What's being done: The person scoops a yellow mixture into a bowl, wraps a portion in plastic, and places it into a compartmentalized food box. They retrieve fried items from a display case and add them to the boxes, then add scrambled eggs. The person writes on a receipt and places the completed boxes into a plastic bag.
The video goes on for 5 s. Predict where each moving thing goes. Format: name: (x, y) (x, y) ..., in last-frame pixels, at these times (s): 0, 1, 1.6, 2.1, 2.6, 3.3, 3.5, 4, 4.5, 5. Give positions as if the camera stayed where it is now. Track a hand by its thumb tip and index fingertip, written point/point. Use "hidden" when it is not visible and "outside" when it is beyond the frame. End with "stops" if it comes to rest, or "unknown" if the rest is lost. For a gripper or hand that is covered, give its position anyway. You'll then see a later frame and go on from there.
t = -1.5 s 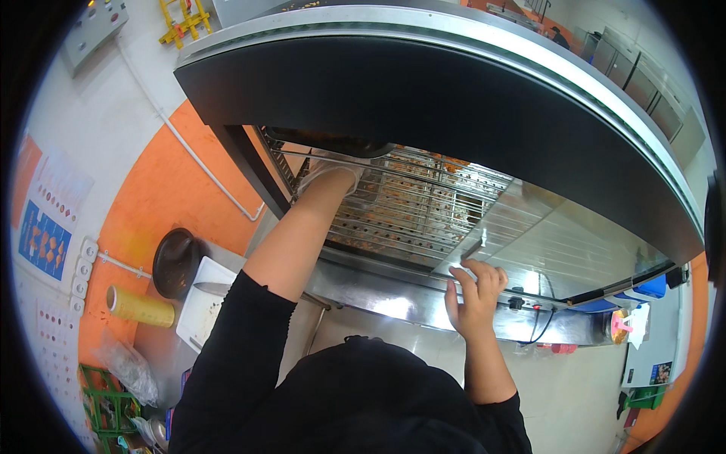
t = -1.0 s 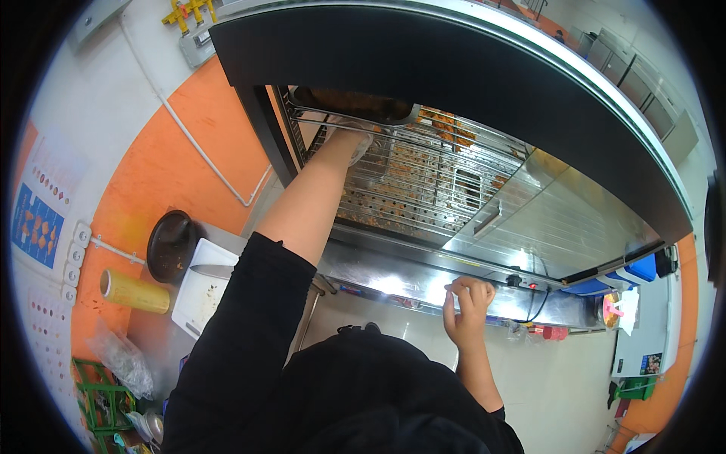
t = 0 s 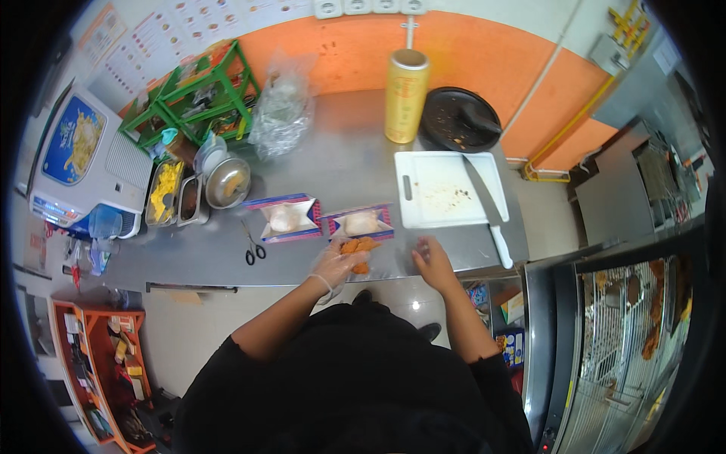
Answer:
fried chicken piece: (358, 252) (383, 228) stops
fried chicken piece: hidden hidden hidden hidden hidden hidden (635, 337) (472, 279) (320, 263) (300, 215)
left hand: (369, 254)/(356, 242) (390, 239)/(375, 214) (373, 240)/(365, 214) (417, 267)/(420, 253) (635, 320)/(644, 310) (634, 301)/(643, 294) (627, 329)/(642, 326) (479, 300)/(466, 273) (321, 264)/(316, 261) (301, 211)/(293, 214)
right hand: (415, 254)/(422, 239) (392, 244)/(393, 231) (383, 244)/(384, 233) (458, 299)/(455, 288) (558, 418)/(562, 411) (583, 401)/(598, 400) (591, 391)/(606, 394) (596, 317)/(621, 307) (577, 261)/(599, 255) (318, 239)/(312, 227)

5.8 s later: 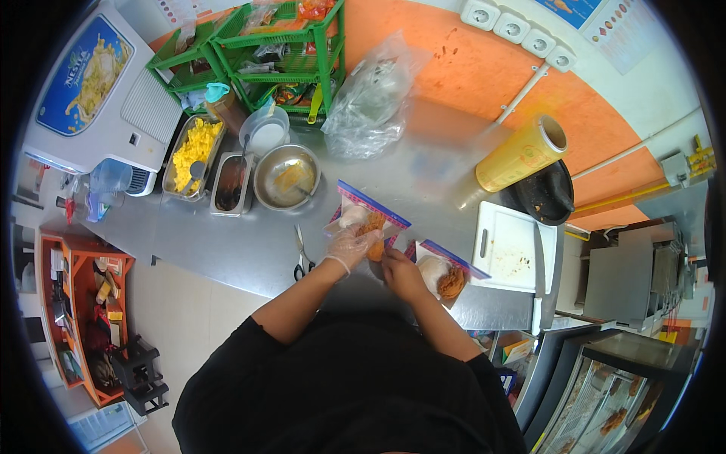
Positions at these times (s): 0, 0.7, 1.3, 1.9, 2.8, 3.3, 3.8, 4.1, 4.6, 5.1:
fried chicken piece: (373, 235) (378, 252) (379, 251) (387, 252) (393, 259) stops
pink and blue meal box with rice: (368, 221) (374, 244) (372, 246) (373, 242) (375, 243) (372, 251) stops
left hand: (383, 233)/(371, 228) (386, 254)/(369, 241) (380, 249)/(366, 238) (390, 273)/(376, 241) (371, 274)/(363, 227) (310, 325)/(291, 303) (309, 435)/(310, 435) (238, 399)/(242, 399) (209, 401)/(213, 400) (182, 391)/(187, 391)
right hand: (384, 267)/(381, 257) (393, 289)/(388, 277) (396, 281)/(402, 264) (400, 281)/(403, 264) (401, 288)/(407, 264) (379, 328)/(372, 324) (235, 334)/(237, 332) (225, 305)/(229, 303) (175, 269)/(180, 265) (92, 311)/(94, 311)

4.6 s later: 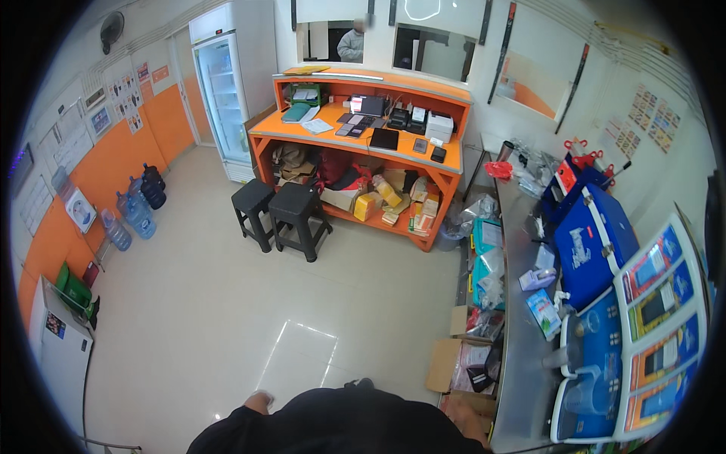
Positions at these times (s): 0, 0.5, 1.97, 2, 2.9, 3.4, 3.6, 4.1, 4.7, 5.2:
white paper receipt: (437, 142) (437, 142) (423, 144) (423, 141) (465, 272) (391, 451) (422, 445) outside hidden hidden
left hand: (272, 402)/(272, 401) (277, 349)/(276, 351) (415, 138)/(411, 139) (416, 133)/(414, 136) (461, 234)/(465, 232) (456, 414)/(454, 423) outside outside unknown
right hand: (448, 402)/(449, 402) (393, 220)/(391, 221) (421, 137)/(423, 137) (423, 133)/(424, 134) (475, 280)/(481, 285) outside outside outside unknown

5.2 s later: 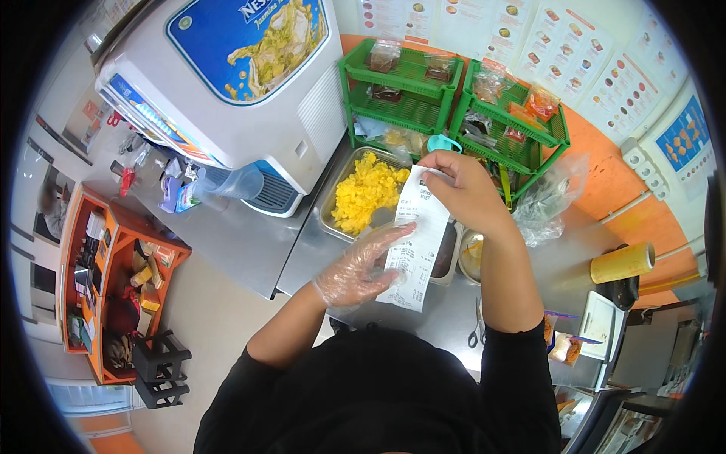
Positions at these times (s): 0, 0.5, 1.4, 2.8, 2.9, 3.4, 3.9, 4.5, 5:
white paper receipt: (415, 238) (372, 240) (379, 240) (373, 233) (384, 236) (440, 259) (464, 274) (459, 265) (428, 258)
green and orange sauce sachets: hidden hidden hidden (488, 178) (505, 196) (544, 333) hidden hidden hidden
left hand: (398, 277)/(411, 227) (363, 290)/(371, 231) (371, 278)/(376, 228) (380, 284)/(368, 223) (385, 289)/(377, 227) (423, 305)/(438, 246) (444, 313)/(466, 258) (446, 304)/(458, 248) (423, 299)/(425, 242)
right hand: (424, 177)/(419, 175) (378, 180)/(373, 153) (474, 213)/(475, 197) (499, 184)/(497, 182) (512, 197)/(511, 191) (552, 328)/(549, 328) (541, 325)/(545, 318) (585, 345)/(594, 350) (576, 195)/(575, 187)

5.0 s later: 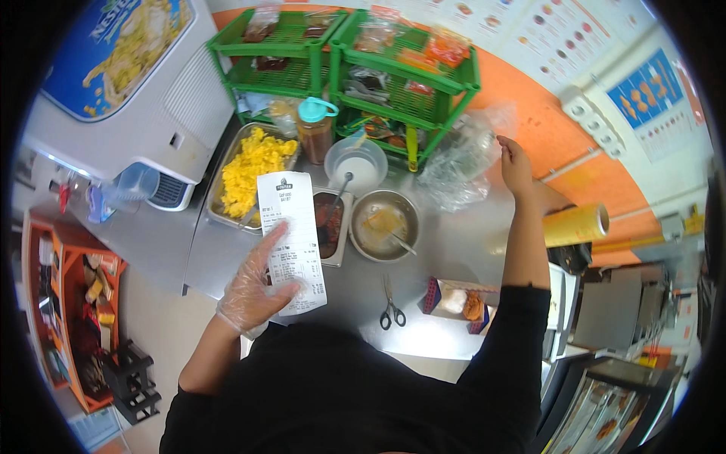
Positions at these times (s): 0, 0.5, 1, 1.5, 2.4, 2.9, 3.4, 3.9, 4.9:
pink and blue meal box with rice: (482, 320) (482, 320) (482, 320) (482, 320) (482, 320) (482, 320) (494, 321) (502, 324) (502, 324)
white paper receipt: (292, 242) (257, 239) (302, 231) (308, 239) (250, 251) (327, 235) (333, 251) (189, 223) (185, 227)
small clear plastic packet: hidden hidden hidden hidden (487, 142) (515, 327) hidden hidden hidden
left hand: (293, 289)/(285, 224) (274, 284)/(250, 226) (302, 279)/(297, 212) (303, 284)/(303, 219) (263, 292)/(240, 234) (318, 280)/(321, 214) (324, 293)/(329, 229) (202, 253)/(180, 209) (188, 248)/(181, 216)
right hand: (503, 152)/(502, 143) (491, 138)/(495, 139) (498, 312)/(500, 308) (473, 301)/(479, 290) (495, 143)/(496, 142) (529, 328)/(528, 326) (504, 322)/(509, 313) (359, 306)/(356, 282) (264, 222)/(269, 222)

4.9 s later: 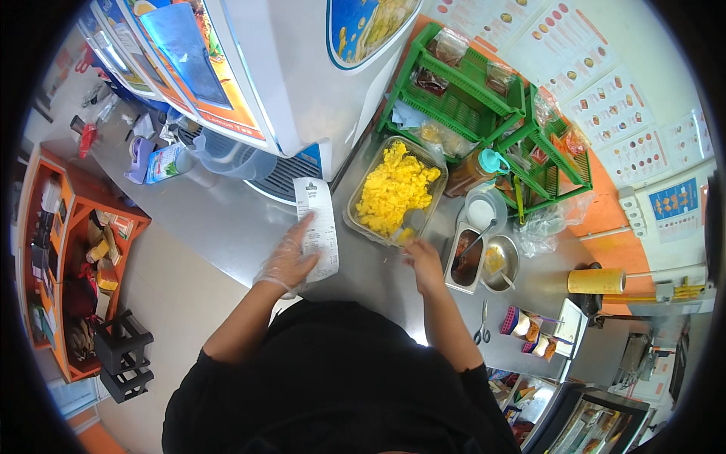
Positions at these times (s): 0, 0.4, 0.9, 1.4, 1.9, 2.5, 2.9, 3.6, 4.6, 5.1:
white paper receipt: (316, 229) (323, 242) (334, 244) (349, 256) (389, 270) (369, 267) (360, 266) hidden (468, 336) (471, 336)
dark serving spoon: (415, 220) (415, 220) (422, 215) (417, 220) (407, 227) (404, 221) (427, 213) (520, 342) (522, 324) (505, 320)
clear cling film cover: (397, 204) (395, 187) stops
left hand: (318, 254)/(311, 215) (326, 263)/(319, 226) (337, 265)/(330, 230) (352, 274)/(342, 244) (380, 271)/(376, 248) (373, 266)/(371, 252) (361, 273)/(364, 258) (494, 332)/(481, 322) (486, 324)/(475, 317) (490, 326)/(479, 320)
right hand: (405, 242)/(403, 240) (406, 205)/(415, 198) (432, 233)/(439, 213) (419, 239)/(418, 221) (412, 240)/(412, 231) (414, 230)/(415, 229) (430, 221)/(423, 222) (517, 348)/(513, 344) (510, 332)/(521, 325) (493, 330)/(503, 323)

